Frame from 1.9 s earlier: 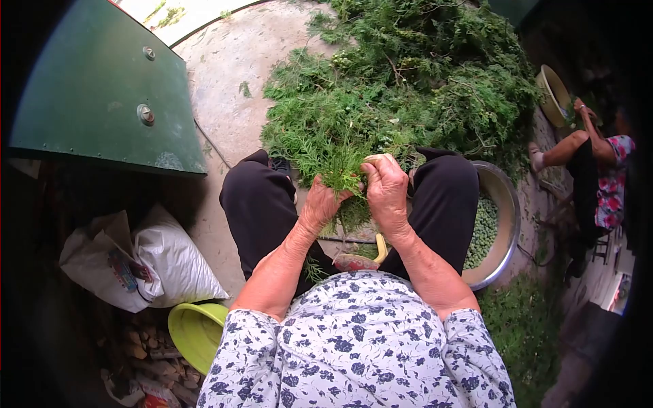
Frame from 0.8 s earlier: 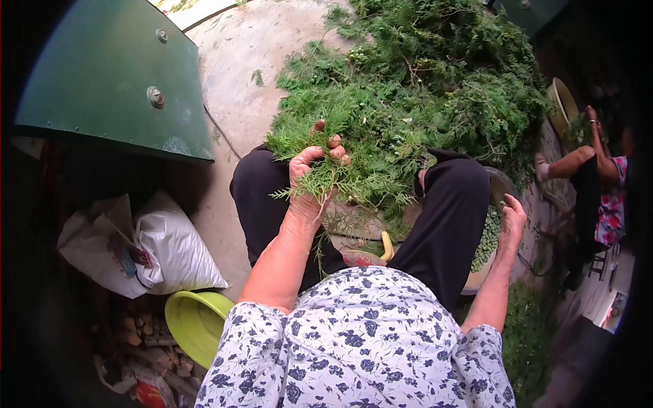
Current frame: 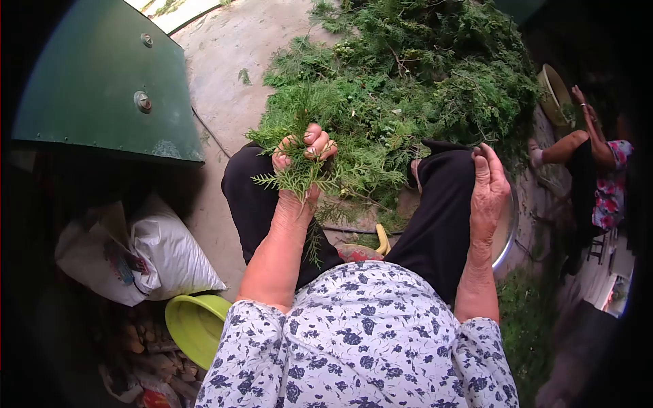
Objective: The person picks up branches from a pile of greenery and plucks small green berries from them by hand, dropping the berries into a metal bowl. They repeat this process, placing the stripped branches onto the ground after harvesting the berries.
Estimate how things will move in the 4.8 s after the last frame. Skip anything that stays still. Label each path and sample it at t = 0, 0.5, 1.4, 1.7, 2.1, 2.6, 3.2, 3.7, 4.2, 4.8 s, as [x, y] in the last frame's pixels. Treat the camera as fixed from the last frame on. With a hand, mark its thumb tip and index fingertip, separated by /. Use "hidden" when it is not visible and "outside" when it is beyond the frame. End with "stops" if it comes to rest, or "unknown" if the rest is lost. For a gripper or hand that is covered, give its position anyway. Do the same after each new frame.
leafy cypress branch bunch: [299, 161] [325, 170] [405, 104] [365, 114] [335, 118] [345, 95] [348, 56] [364, 35] [352, 47] hidden
left hand: [284, 145]/[303, 137] [317, 146]/[322, 120] [324, 153]/[328, 156] [352, 152]/[348, 135] [335, 130]/[330, 118] [293, 49]/[283, 43] [310, 54]/[313, 50] [338, 46]/[342, 46] [335, 49]/[339, 50] [258, 38]/[258, 38]
right hand: [482, 155]/[483, 146] [378, 152]/[349, 165] [409, 107]/[406, 107] [382, 121]/[381, 113] [348, 148]/[347, 132] [352, 116]/[352, 111] [361, 62]/[361, 63] [375, 36]/[363, 46] [363, 44]/[352, 53] [365, 172]/[372, 171]

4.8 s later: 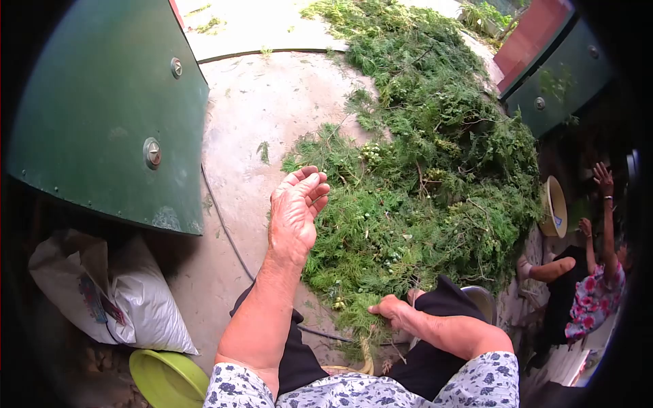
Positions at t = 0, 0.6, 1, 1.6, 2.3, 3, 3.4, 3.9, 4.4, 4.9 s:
cypress sprig with green berries: hidden [391, 254] [391, 254] [391, 254] [401, 254] [446, 218] [457, 204] [466, 199] [460, 200] [455, 201]
left hand: [314, 174]/[312, 169] [300, 169]/[300, 166] [310, 169]/[313, 165] [319, 172]/[324, 168] [340, 175]/[343, 171] [399, 227]/[396, 228] [407, 212]/[407, 210] [415, 214]/[413, 214] [419, 215]/[417, 216] [419, 219]/[418, 219]
right hand: [368, 305]/[374, 303] [399, 230]/[392, 229] [385, 272]/[382, 269] [381, 258]/[383, 254] [404, 270]/[406, 268] [413, 223]/[413, 215] [405, 236]/[403, 231] [424, 213]/[423, 210] [431, 216]/[430, 202] [449, 205]/[439, 201]

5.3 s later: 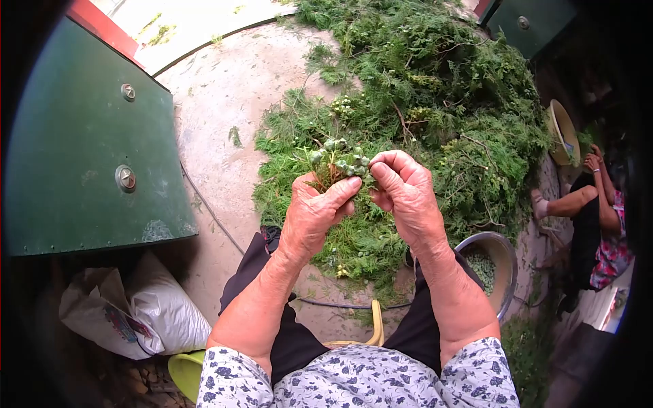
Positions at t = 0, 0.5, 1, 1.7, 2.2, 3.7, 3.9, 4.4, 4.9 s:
cypress sprig with green berries: [333, 163] [337, 167] [339, 168] [342, 172] [343, 178] [335, 169] [331, 168] [335, 168] [352, 180]
left hand: [360, 179]/[359, 177] [359, 187]/[358, 182] [357, 183]/[355, 181] [361, 185]/[363, 193] [364, 190]/[365, 194] [360, 182]/[358, 181] [353, 175]/[352, 175] [359, 179]/[358, 183] [372, 198]/[372, 198]
right hand: [376, 163]/[372, 166] [396, 150]/[382, 148] [369, 172]/[369, 165] [354, 186]/[370, 164] [373, 167]/[365, 174] [389, 166]/[379, 172] [385, 172]/[377, 172] [397, 163]/[391, 155] [368, 188]/[367, 182]

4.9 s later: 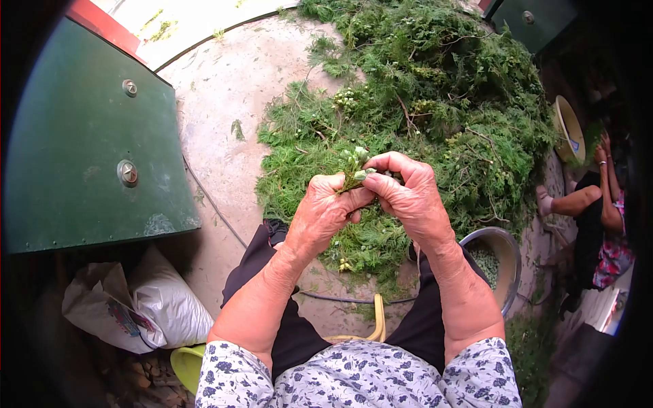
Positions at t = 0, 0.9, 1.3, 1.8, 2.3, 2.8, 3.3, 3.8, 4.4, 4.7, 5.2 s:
cypress sprig with green berries: [352, 171] [354, 170] [350, 171] [346, 173] [362, 188] [355, 181] [351, 181] [359, 181] [358, 181] [356, 188] [326, 171]
left hand: [372, 190]/[372, 190] [371, 175]/[373, 178] [363, 179]/[367, 181] [366, 181]/[372, 178] [382, 202]/[385, 205] [372, 186]/[379, 180] [365, 183]/[372, 184] [378, 185]/[384, 184] [376, 185]/[378, 192] [378, 192]/[378, 196] [319, 146]/[327, 144]
right hand: [368, 179]/[367, 173] [375, 171]/[375, 163] [366, 171]/[370, 164] [408, 157]/[402, 153] [389, 169]/[377, 166] [393, 163]/[387, 170] [412, 156]/[402, 164] [388, 170]/[382, 168] [378, 182]/[377, 166] [390, 175]/[385, 171] [506, 213]/[506, 208]

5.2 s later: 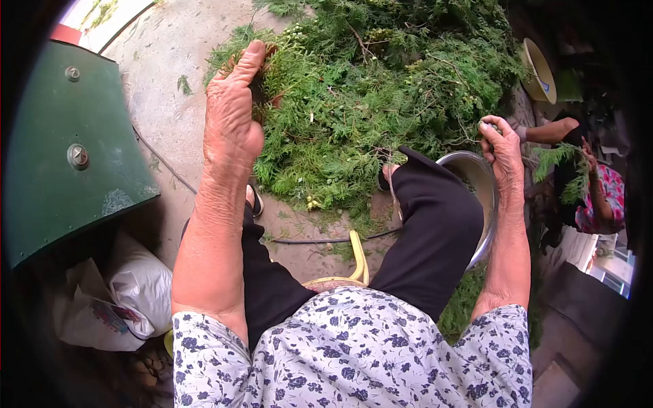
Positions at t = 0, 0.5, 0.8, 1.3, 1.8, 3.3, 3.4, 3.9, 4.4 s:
cypress sprig with green berries: [267, 73] [245, 66] [243, 67] [242, 66] [244, 69] [270, 81] [272, 80] [293, 86] [289, 87]
small feathery cypress sprig: hidden hidden hidden hidden hidden hidden hidden [334, 186] [348, 142]
left hand: [256, 45]/[267, 47] [220, 52]/[237, 45] [220, 52]/[235, 46] [254, 60]/[250, 56] [252, 58]/[254, 54] [286, 67]/[278, 62] [290, 65]/[283, 62] [310, 76]/[302, 72] [301, 79]/[295, 73]
right hand: [482, 124]/[482, 120] [481, 219]/[483, 217] [484, 217]/[486, 216] [495, 150]/[495, 151] [399, 163]/[401, 146] [375, 143]/[385, 146] [369, 139]/[372, 149] [338, 170]/[335, 179] [368, 108]/[362, 115]

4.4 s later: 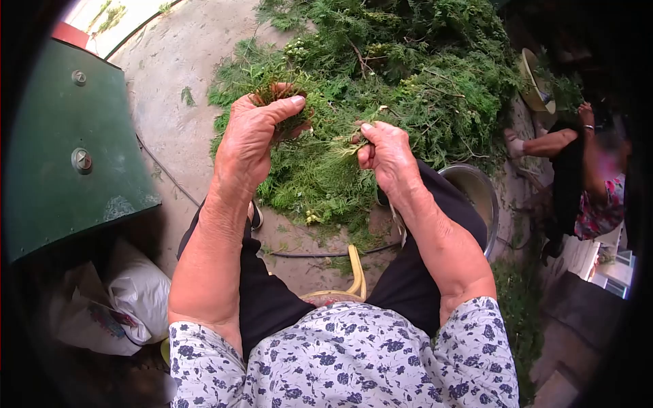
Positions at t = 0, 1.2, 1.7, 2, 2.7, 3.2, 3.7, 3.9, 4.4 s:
cypress sprig with green berries: [286, 105] [365, 133] [352, 124] [341, 124] [319, 117] [300, 99] [268, 93] [269, 95] [325, 170]
small feathery cypress sprig: [344, 158] [407, 141] [373, 122] [364, 130] hidden hidden hidden hidden hidden
thin-stemmed cypress sprig: hidden hidden hidden hidden [390, 141] [389, 139] [392, 141] [390, 140] [361, 164]
left hand: [297, 98]/[291, 91] [381, 142]/[378, 142] [367, 131]/[368, 136] [363, 125]/[364, 130] [341, 110]/[344, 108] [322, 90]/[326, 89] [291, 82]/[295, 80] [294, 85]/[298, 82] [377, 163]/[374, 154]
right hand: [364, 124]/[358, 131] [407, 123]/[392, 117] [385, 152]/[375, 134] [383, 143]/[384, 134] [398, 157]/[405, 161] [406, 157]/[402, 162] [412, 158]/[408, 160] [408, 157]/[404, 160] [381, 167]/[380, 175]

